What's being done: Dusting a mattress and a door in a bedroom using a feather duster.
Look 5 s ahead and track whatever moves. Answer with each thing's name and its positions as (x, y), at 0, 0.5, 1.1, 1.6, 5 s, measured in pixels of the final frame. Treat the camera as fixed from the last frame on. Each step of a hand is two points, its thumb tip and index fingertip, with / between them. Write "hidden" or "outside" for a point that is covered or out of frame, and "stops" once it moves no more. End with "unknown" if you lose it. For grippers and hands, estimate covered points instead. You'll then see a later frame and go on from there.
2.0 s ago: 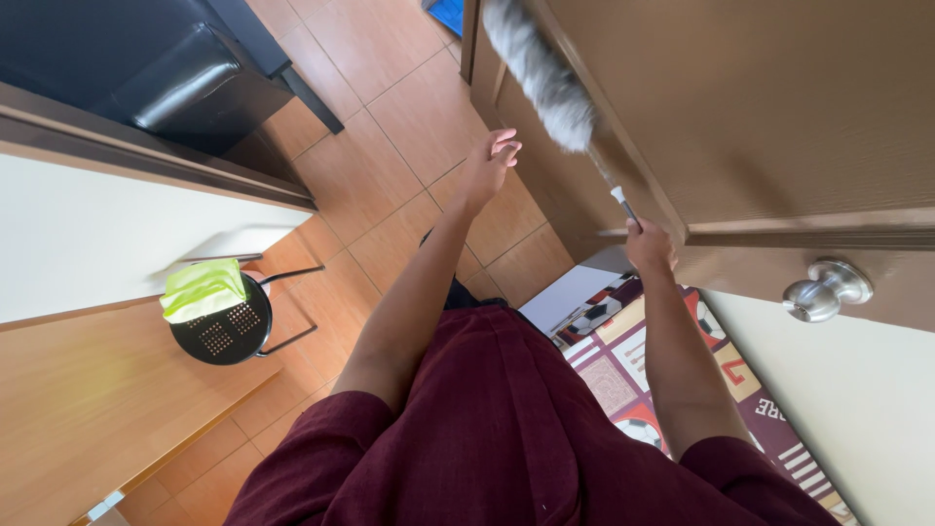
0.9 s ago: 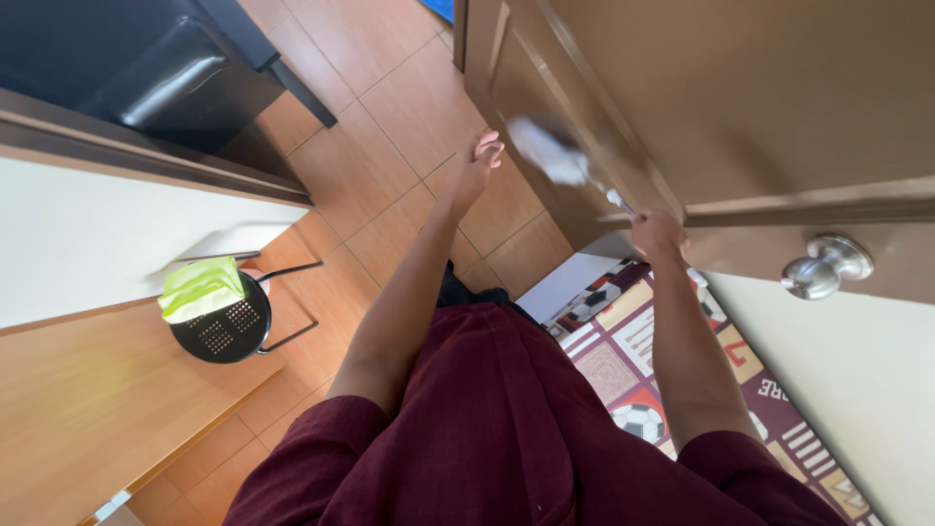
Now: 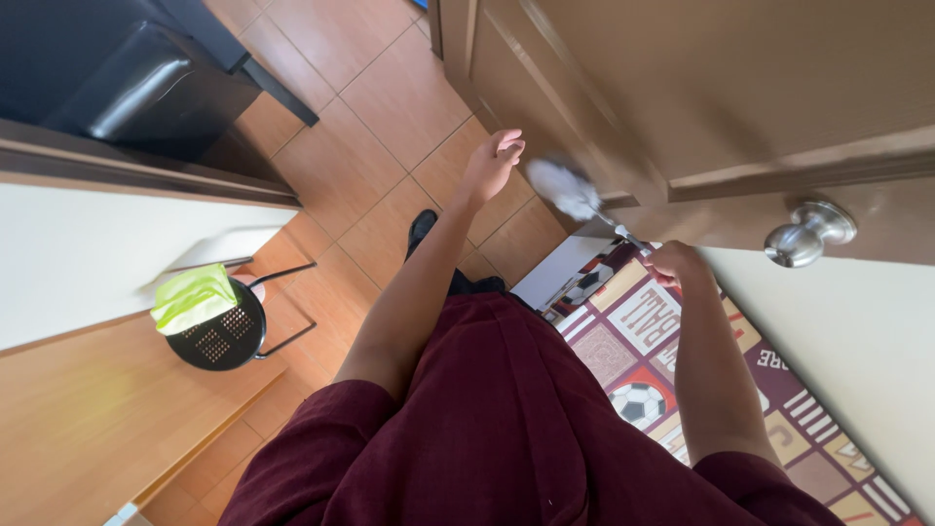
gray feather duster: (577, 199) (605, 218) (533, 123) (490, 21) (510, 151)
left hand: (519, 143)/(516, 131) (563, 172)/(562, 159) (519, 169)/(517, 155) (476, 153)/(475, 143) unknown
right hand: (656, 263)/(647, 264) (691, 285)/(692, 285) (621, 187)/(617, 189) (566, 130)/(573, 141) (463, 145)/(454, 148)

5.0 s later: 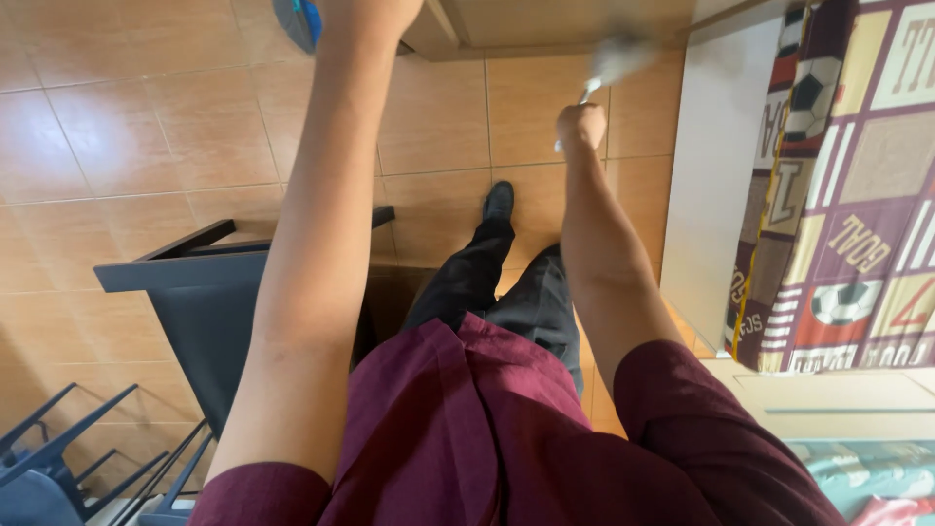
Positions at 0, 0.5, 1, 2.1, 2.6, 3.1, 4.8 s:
gray feather duster: (614, 63) (643, 70) (793, 94) (535, 89) outside outside (623, 359)
brown wooden door: hidden hidden hidden outside outside hidden (649, 481)
right hand: (561, 109)/(557, 122) (651, 132)/(649, 138) (823, 144)/(805, 148) (655, 111)/(655, 124) outside outside (706, 391)/(703, 382)

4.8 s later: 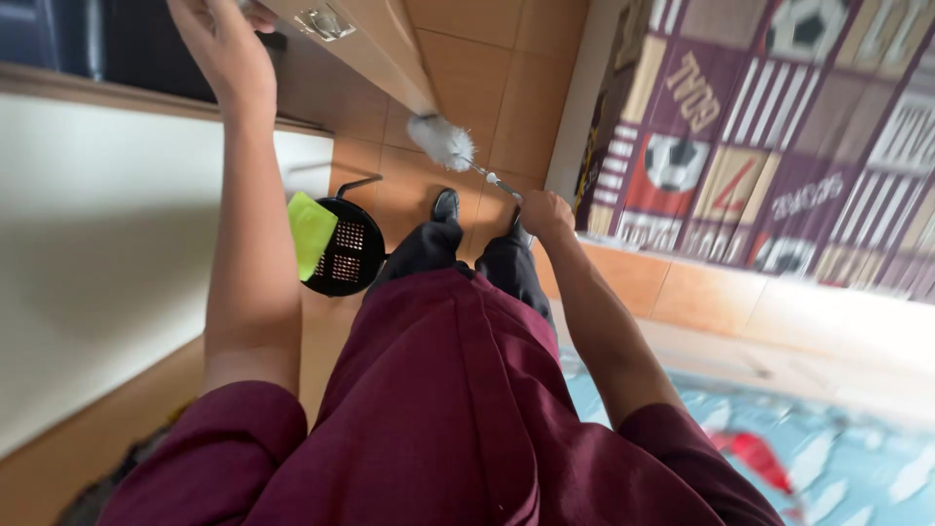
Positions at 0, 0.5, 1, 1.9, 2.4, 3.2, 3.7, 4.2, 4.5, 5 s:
gray feather duster: (451, 148) (333, 143) (226, 147) outside hidden hidden hidden hidden hidden hidden
brown wooden door: (365, 44) (305, 42) (241, 41) outside outside outside outside stops
right hand: (528, 202)/(530, 204) (486, 130)/(488, 121) (429, 103)/(422, 86) outside unknown

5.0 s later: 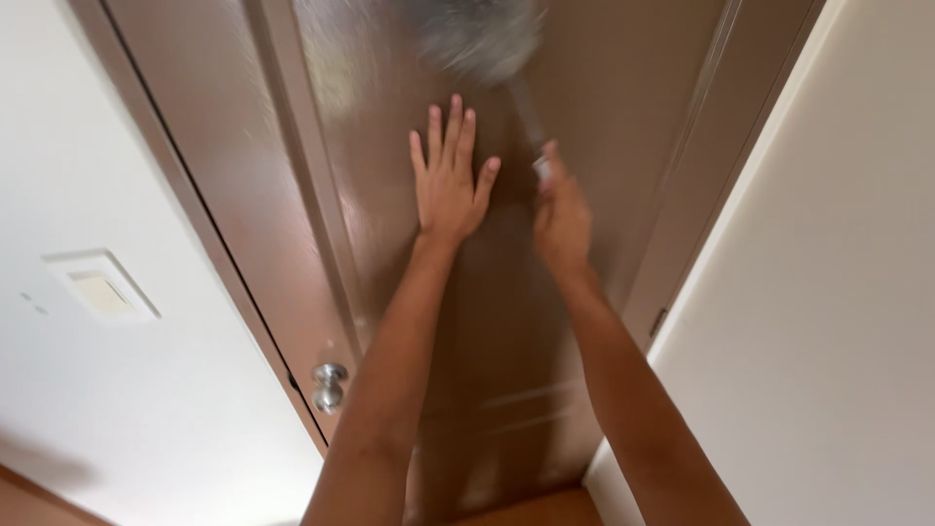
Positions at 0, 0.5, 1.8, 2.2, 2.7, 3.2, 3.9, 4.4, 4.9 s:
gray feather duster: (494, 44) (694, 114) (291, 211) (360, 248) (540, 212) (655, 198) (561, 235) (384, 309) (431, 335)
left hand: (496, 162)/(476, 112) (512, 171)/(483, 121) (341, 283)/(297, 251) (347, 297)/(306, 267) (465, 260)/(402, 231) (461, 271)/(403, 236) (373, 318)/(350, 281) (319, 422)/(284, 397) (382, 423)/(348, 414)
right hand: (548, 187)/(555, 149) (656, 182)/(686, 155) (387, 294)/(388, 263) (452, 308)/(454, 314) (568, 297)/(561, 305) (622, 281)/(616, 278) (509, 313)/(506, 323) (469, 328)/(481, 328) (513, 347)/(525, 350)

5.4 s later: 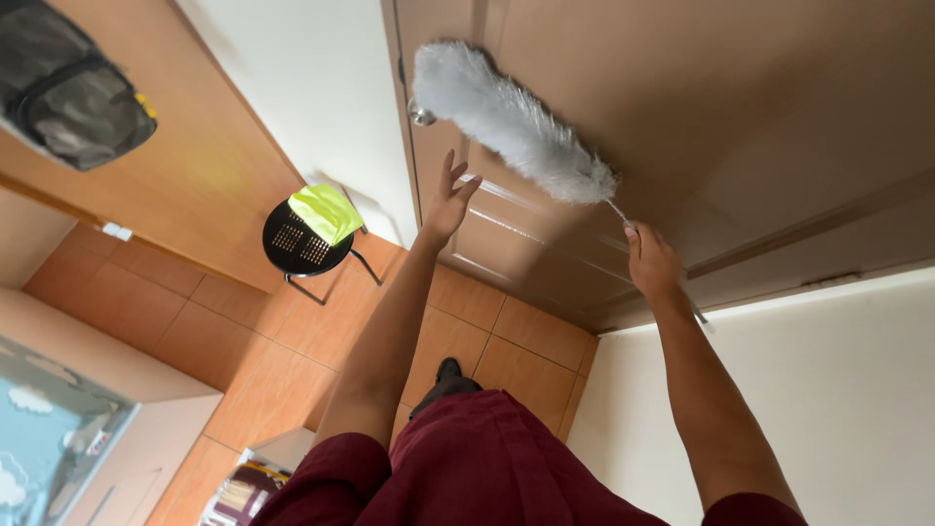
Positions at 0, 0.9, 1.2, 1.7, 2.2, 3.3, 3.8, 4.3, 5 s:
gray feather duster: (562, 164) (529, 208) (556, 174) (627, 58) (505, 108) (556, 153) (570, 225) (595, 176) (627, 142)
left hand: (476, 179)/(450, 153) (481, 237)/(458, 231) (474, 207)/(443, 198) (431, 132)/(399, 97) (437, 106)/(415, 83) (447, 99)/(420, 95) (453, 184)/(432, 181) (494, 102)/(460, 78) outside
right hand: (623, 235)/(624, 237) (597, 233)/(598, 244) (636, 211)/(633, 218) (695, 159)/(685, 158) (593, 132)/(593, 144) (648, 202)/(653, 217) (644, 254)/(649, 267) (674, 234)/(674, 244) (650, 230)/(642, 240)

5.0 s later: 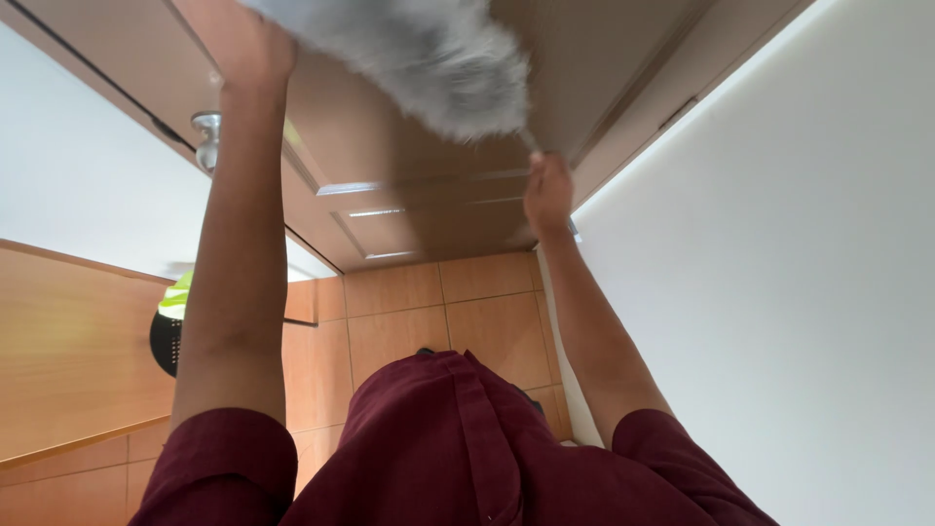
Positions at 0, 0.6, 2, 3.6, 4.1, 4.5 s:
gray feather duster: (467, 88) (524, 134) (446, 197) hidden (496, 216) (500, 226)
right hand: (532, 162)/(531, 172) (468, 190)/(483, 171) (375, 204)/(384, 200) unknown

